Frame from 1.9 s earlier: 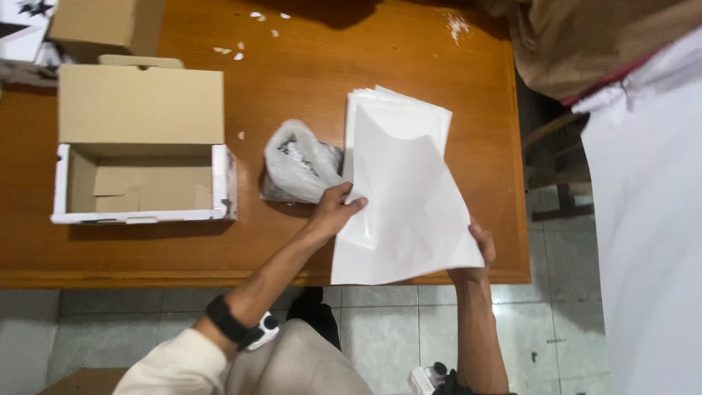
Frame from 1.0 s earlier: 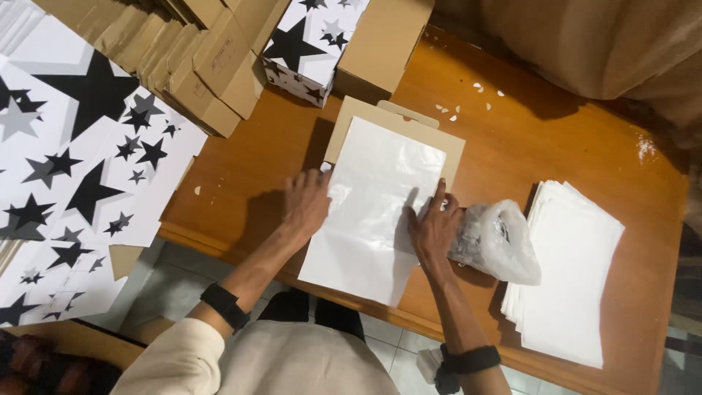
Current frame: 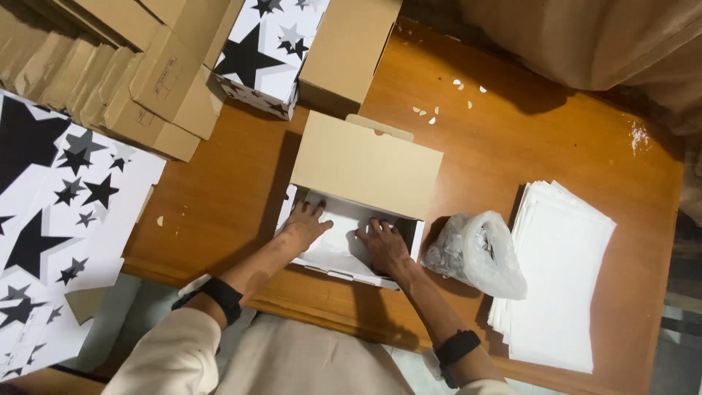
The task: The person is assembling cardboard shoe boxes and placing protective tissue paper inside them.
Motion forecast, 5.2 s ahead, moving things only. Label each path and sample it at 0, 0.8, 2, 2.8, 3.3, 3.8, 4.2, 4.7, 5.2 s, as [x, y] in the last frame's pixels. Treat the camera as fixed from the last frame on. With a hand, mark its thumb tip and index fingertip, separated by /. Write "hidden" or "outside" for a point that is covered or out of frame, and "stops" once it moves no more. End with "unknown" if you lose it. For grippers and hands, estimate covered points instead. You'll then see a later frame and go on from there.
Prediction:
white tissue paper sheet: [344, 236] [343, 240] [358, 233] [355, 229] [349, 228] [353, 239] stops
small white sachet: hidden hidden [474, 266] [366, 255] [342, 250] stops
left hand: [303, 237]/[330, 222] [381, 258]/[393, 242] [332, 251]/[336, 229] [324, 219]/[321, 184] [334, 189]/[325, 175] [332, 227]/[330, 213] [310, 257]/[315, 243] [318, 232]/[320, 227] [330, 237]/[345, 224]
right hand: [375, 250]/[360, 230] [493, 240]/[490, 227] [462, 255]/[461, 245] [370, 252]/[371, 250] [372, 251]/[369, 239] [398, 244]/[397, 233] [380, 271]/[381, 267] [392, 249]/[399, 226] [379, 257]/[375, 245]

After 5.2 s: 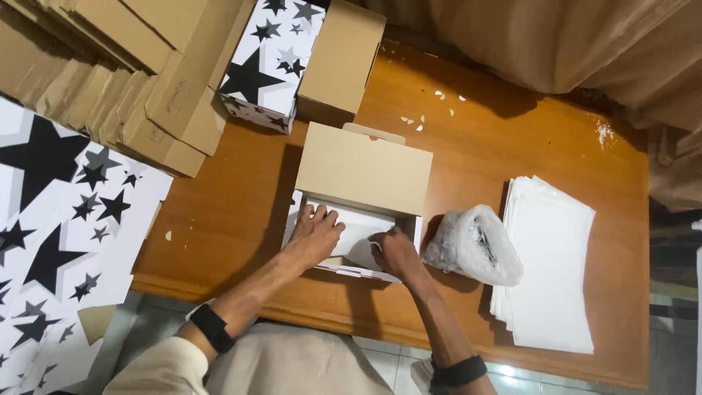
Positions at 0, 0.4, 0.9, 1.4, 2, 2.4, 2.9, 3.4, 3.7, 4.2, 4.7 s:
left hand: [327, 233]/[340, 220] [320, 236]/[311, 229] [339, 247]/[334, 239] [330, 214]/[323, 208] [303, 183]/[293, 153] [309, 262]/[306, 252] [309, 222]/[313, 207] [310, 235]/[335, 194] [316, 225]/[328, 217] [310, 227]/[319, 217] [310, 231]/[324, 208]
right hand: [374, 249]/[370, 239] [368, 244]/[364, 231] [368, 254]/[357, 230] [395, 214]/[396, 212] [421, 215]/[430, 201] [383, 272]/[378, 262] [375, 225]/[381, 220] [370, 244]/[385, 204] [369, 247]/[364, 233] [374, 242]/[372, 230] [359, 249]/[354, 234]

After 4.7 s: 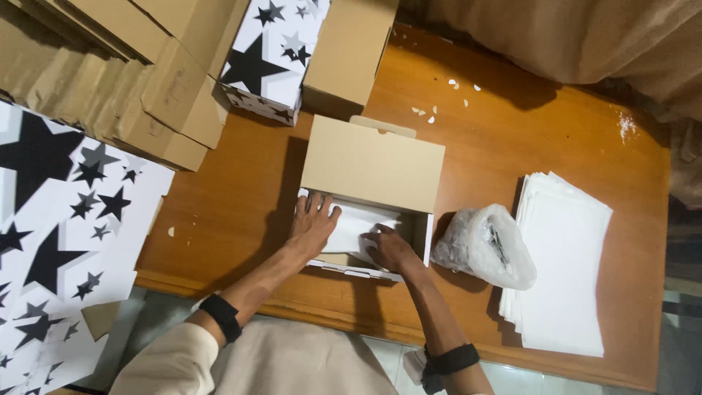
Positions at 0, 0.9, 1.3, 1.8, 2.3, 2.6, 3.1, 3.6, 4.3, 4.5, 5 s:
white shoe box with black stars: [364, 224] [364, 224] [360, 222] [359, 232] [362, 241] [368, 239] [366, 241] [367, 234] [361, 224] stops
left hand: [318, 229]/[332, 207] [330, 231]/[334, 221] [316, 188]/[292, 153] [313, 174]/[286, 151] [297, 218]/[291, 200] [330, 267]/[311, 221] [326, 263]/[273, 210] [323, 202]/[315, 163] [315, 204]/[302, 169] [307, 211]/[292, 186] [303, 216]/[289, 198]
right hand: [368, 248]/[362, 232] [367, 246]/[366, 233] [421, 202]/[444, 181] [425, 211]/[436, 188] [433, 245]/[432, 231] [408, 280]/[414, 254] [438, 263]/[449, 260] [413, 258]/[420, 232] [403, 235]/[414, 205] [404, 231]/[414, 202] [422, 227]/[432, 201]

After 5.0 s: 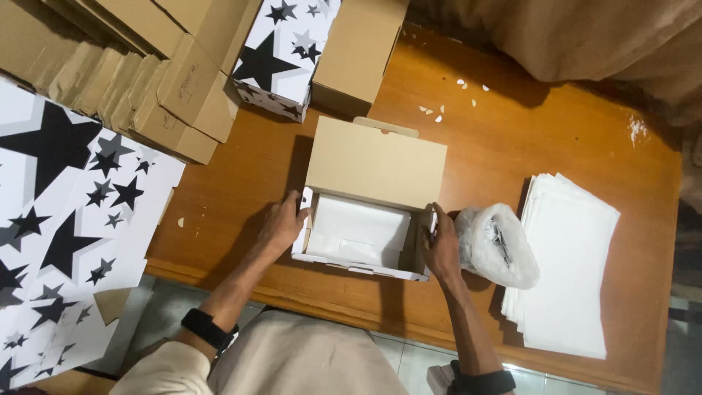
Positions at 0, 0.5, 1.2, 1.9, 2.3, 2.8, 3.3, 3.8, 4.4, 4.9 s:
left hand: [309, 216]/[296, 198] [310, 225]/[299, 220] [305, 237]/[295, 232] [314, 273]/[327, 259] [315, 264]/[327, 252] [319, 273]/[332, 259] [323, 278]/[341, 262] [328, 275]/[341, 265] [298, 233]/[292, 219] [325, 176]/[314, 151]
right hand: [425, 230]/[435, 204] [428, 230]/[435, 229] [425, 250]/[429, 259] [396, 282]/[389, 271] [393, 279]/[395, 273] [397, 278]/[388, 271] [378, 284]/[376, 271] [371, 281]/[364, 272] [425, 253]/[435, 239] [421, 210]/[447, 191]

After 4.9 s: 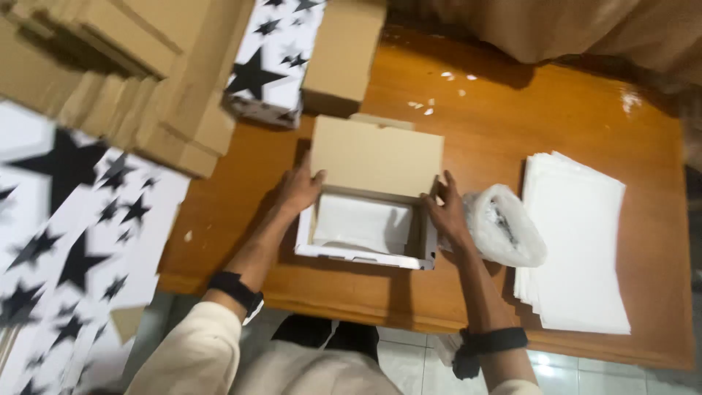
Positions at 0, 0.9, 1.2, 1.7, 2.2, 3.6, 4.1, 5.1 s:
white shoe box with black stars: [369, 217] [376, 224] [377, 227] [371, 227] [372, 234] [371, 213] [371, 212] [380, 221]
left hand: [324, 172]/[309, 148] [330, 251]/[310, 207] [343, 263]/[328, 235] [361, 278]/[363, 262] [331, 260]/[326, 231] [332, 236]/[321, 206] [353, 247]/[348, 222] [364, 255]/[344, 207]
right hand: [422, 193]/[446, 170] [405, 258]/[413, 237] [406, 258]/[411, 242] [401, 256]/[404, 243] [395, 258]/[402, 246] [395, 252]/[394, 239] [382, 257]/[386, 241] [387, 260]/[379, 247]

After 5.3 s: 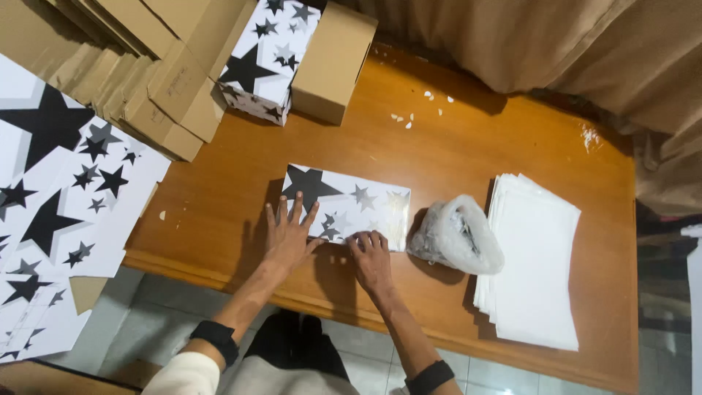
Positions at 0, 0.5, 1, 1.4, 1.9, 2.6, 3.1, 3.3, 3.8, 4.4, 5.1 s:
white shoe box with black stars: [346, 208] [345, 228] [285, 208] [265, 180] [245, 30] [245, 22] [244, 41] stops
flat brown cardboard box blank: [200, 68] [200, 68] [200, 68] [200, 68] [200, 68] [200, 68] [200, 68] [200, 68] [200, 68] [195, 18] outside
left hand: [323, 243]/[317, 204] [304, 255]/[276, 222] [258, 272]/[224, 209] [256, 237]/[238, 176] [260, 138]/[233, 76] [230, 113]/[234, 79] [254, 170]/[251, 139] [223, 205]/[203, 175] [103, 261]/outside [185, 187]/[158, 155] [161, 169]/[156, 151]
right hand: [352, 252]/[349, 238] [387, 252]/[415, 232] [335, 225]/[363, 189] [288, 212]/[329, 181] [291, 106]/[321, 83] [267, 111]/[279, 92] [257, 156]/[262, 133] [225, 195]/[227, 175] [91, 173]/[50, 117] [186, 124]/[204, 108] [176, 133]/[187, 130]

